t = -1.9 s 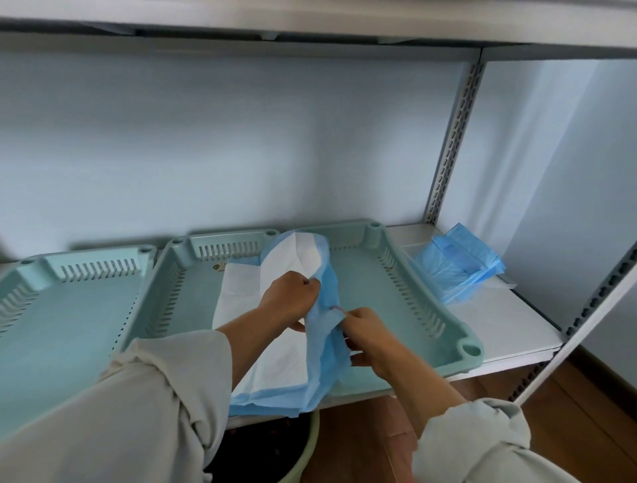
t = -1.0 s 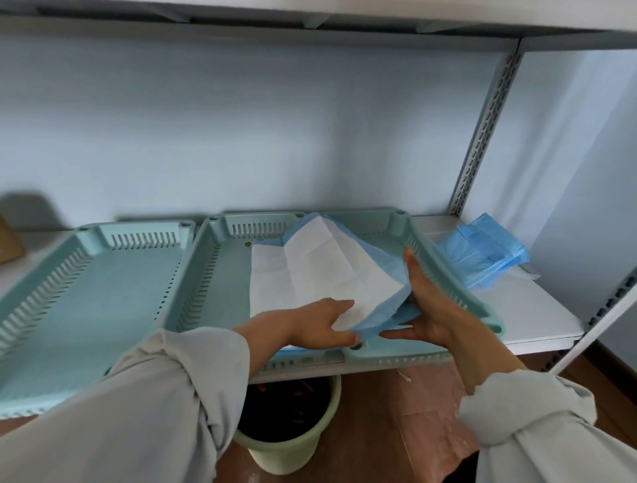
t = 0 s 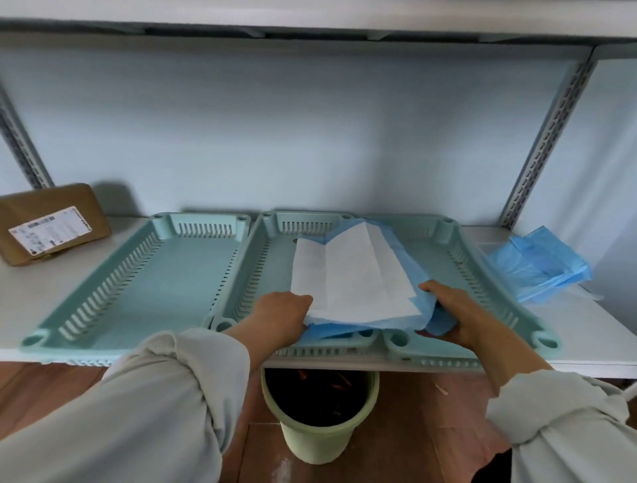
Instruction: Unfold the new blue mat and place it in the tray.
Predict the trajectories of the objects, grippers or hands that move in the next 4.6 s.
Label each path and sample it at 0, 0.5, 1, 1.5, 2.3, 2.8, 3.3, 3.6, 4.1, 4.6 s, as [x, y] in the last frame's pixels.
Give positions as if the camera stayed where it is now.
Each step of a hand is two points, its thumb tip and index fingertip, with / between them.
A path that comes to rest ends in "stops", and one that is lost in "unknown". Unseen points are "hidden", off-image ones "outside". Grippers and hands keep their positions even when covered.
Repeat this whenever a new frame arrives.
blue and white absorbent mat: [360, 279] [357, 285] [354, 292] [354, 288] [365, 291] [367, 292] [368, 288] [372, 292] [360, 288] [359, 294]
left hand: [301, 317]/[303, 300] [313, 336]/[329, 320] [322, 272]/[319, 263] [293, 245]/[291, 254] [313, 284]/[304, 293] [302, 316]/[304, 308] [295, 289]/[296, 306] [310, 312]/[305, 319] [306, 311]/[304, 307] [293, 314]/[299, 308]
right hand: [416, 287]/[416, 297] [430, 321]/[430, 319] [409, 272]/[414, 276] [397, 252]/[406, 262] [406, 309]/[431, 305] [425, 301]/[442, 303] [427, 295]/[445, 298] [435, 302]/[451, 304] [317, 315]/[319, 308] [298, 370]/[297, 315]

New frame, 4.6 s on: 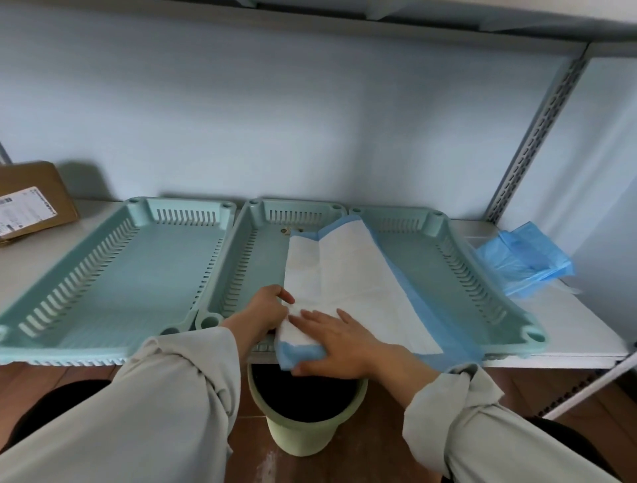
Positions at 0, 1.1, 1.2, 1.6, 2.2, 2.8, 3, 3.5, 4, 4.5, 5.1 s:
blue and white absorbent mat: [353, 289] [356, 286] [357, 286] [340, 288] [334, 285] [341, 297] [344, 300] [393, 268] [424, 283] [431, 285] [429, 277]
left hand: [284, 309]/[291, 302] [297, 295]/[307, 302] [304, 295]/[317, 294] [264, 297]/[272, 299] [272, 293]/[270, 285] [285, 299]/[270, 298] [292, 294]/[272, 295] [338, 235]/[337, 216] [386, 275]/[382, 265] [389, 285]/[397, 260] [404, 319]/[399, 309]
right hand: [292, 368]/[289, 310] [302, 325]/[315, 327] [306, 320]/[304, 316] [282, 336]/[272, 318] [267, 324]/[265, 339] [386, 300]/[417, 292] [387, 293]/[412, 299] [453, 245]/[462, 238] [481, 284]/[486, 257] [489, 292]/[489, 273] [429, 327]/[423, 325]

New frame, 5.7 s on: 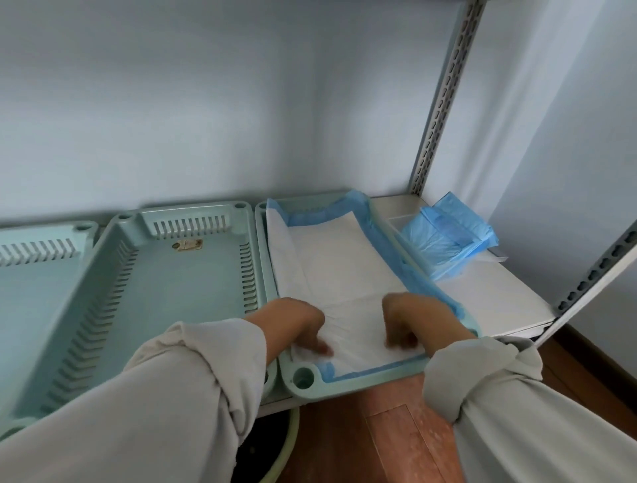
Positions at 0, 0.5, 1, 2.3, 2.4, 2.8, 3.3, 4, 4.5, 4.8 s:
blue and white absorbent mat: [350, 281] [344, 286] [338, 286] [335, 288] [335, 286] [342, 281] [340, 278] [345, 270] stops
mint green plastic tray: [350, 294] [350, 294] [350, 294] [350, 294] [350, 294] [350, 294] [350, 294] [347, 290] [341, 277] [339, 278]
left hand: [330, 341]/[312, 325] [312, 288]/[296, 277] [292, 254]/[281, 247] [310, 265]/[287, 247] [315, 271]/[297, 250] [313, 357]/[312, 286] [314, 338]/[319, 301] [301, 338]/[283, 292] [288, 331]/[284, 302] [296, 307]/[290, 283]
right hand: [390, 335]/[394, 329] [356, 307]/[376, 277] [317, 267]/[326, 245] [344, 261]/[353, 243] [342, 261]/[352, 242] [354, 324]/[373, 283] [367, 372]/[372, 302] [335, 423]/[317, 363] [345, 359]/[318, 335] [341, 368]/[313, 341]

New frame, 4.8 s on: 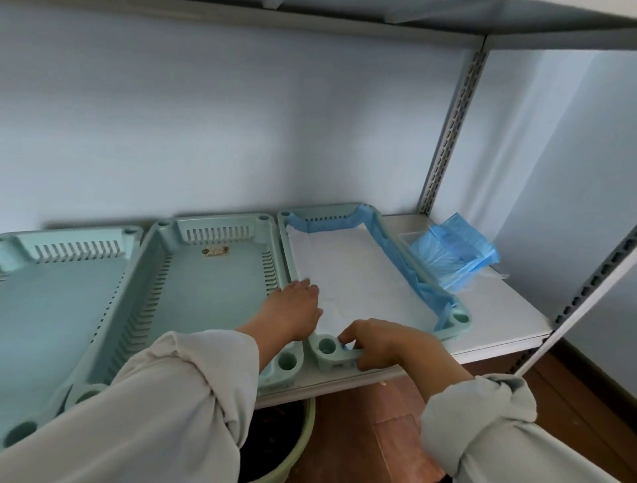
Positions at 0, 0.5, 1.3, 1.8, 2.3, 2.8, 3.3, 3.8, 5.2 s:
blue and white absorbent mat: [453, 250] [453, 250] [453, 250] [450, 248] [439, 238] [365, 223] [276, 251] [252, 265] [230, 277]
left hand: [321, 307]/[314, 287] [324, 325]/[314, 323] [386, 297]/[378, 269] [386, 309]/[377, 270] [392, 307]/[376, 282] [343, 242]/[338, 227] [251, 246]/[238, 227] [242, 278]/[245, 272] [226, 286]/[227, 264]
right hand: [359, 362]/[334, 338] [346, 373]/[337, 343] [418, 259]/[415, 252] [454, 254]/[457, 242] [468, 235]/[462, 221] [389, 222]/[383, 225] [299, 256]/[297, 256] [266, 233]/[257, 249] [255, 264]/[265, 223]

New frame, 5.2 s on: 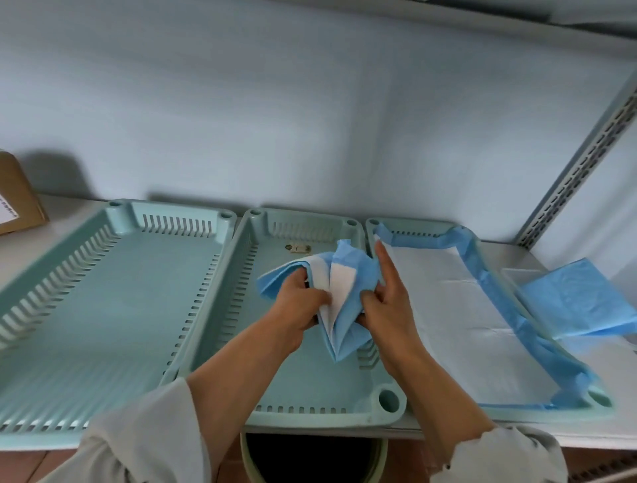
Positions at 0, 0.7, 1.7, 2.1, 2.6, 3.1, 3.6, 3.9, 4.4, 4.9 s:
blue and white absorbent mat: [333, 291] [344, 303] [361, 312] [338, 295] [332, 324] [318, 317] [257, 318] [249, 309] [257, 316] [269, 317]
left hand: [326, 299]/[329, 274] [310, 271]/[307, 248] [328, 284]/[341, 291] [278, 284]/[269, 265] [365, 292]/[355, 284] [280, 287]/[302, 235] [273, 274]/[268, 275] [282, 303]/[268, 269] [299, 324]/[284, 292] [329, 282]/[311, 238]
right hand: [362, 282]/[379, 239] [377, 311]/[405, 261] [408, 289]/[398, 292] [426, 305]/[421, 314] [368, 308]/[371, 315] [365, 314]/[372, 318] [317, 327]/[326, 325] [282, 340]/[287, 338] [294, 352]/[324, 312] [334, 319]/[341, 315]

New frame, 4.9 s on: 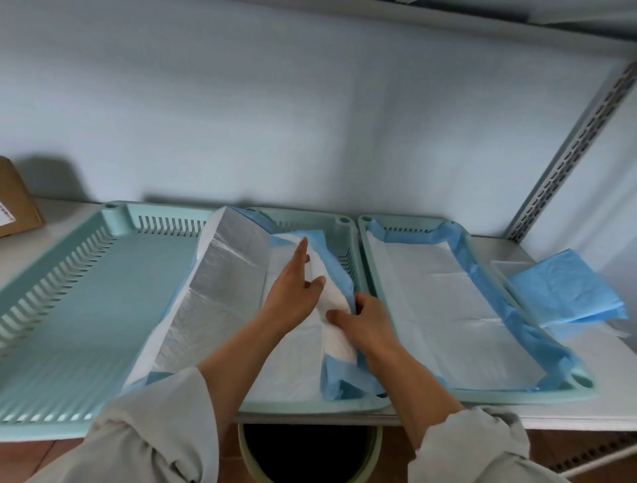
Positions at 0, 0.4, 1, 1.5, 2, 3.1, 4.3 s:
blue and white absorbent mat: [264, 309] [286, 302] [318, 307] [318, 308] [325, 308] [278, 349] [271, 335]
left hand: [322, 276]/[305, 233] [356, 292]/[336, 241] [390, 337]/[378, 304] [366, 340]/[372, 323] [368, 322]/[361, 366] [179, 287]/[133, 217] [236, 311]/[246, 317]
right hand: [327, 310]/[335, 307] [405, 284]/[409, 284] [506, 335]/[525, 316] [391, 428]/[370, 337] [391, 336]/[374, 320] [309, 326]/[282, 300] [316, 322]/[302, 275]

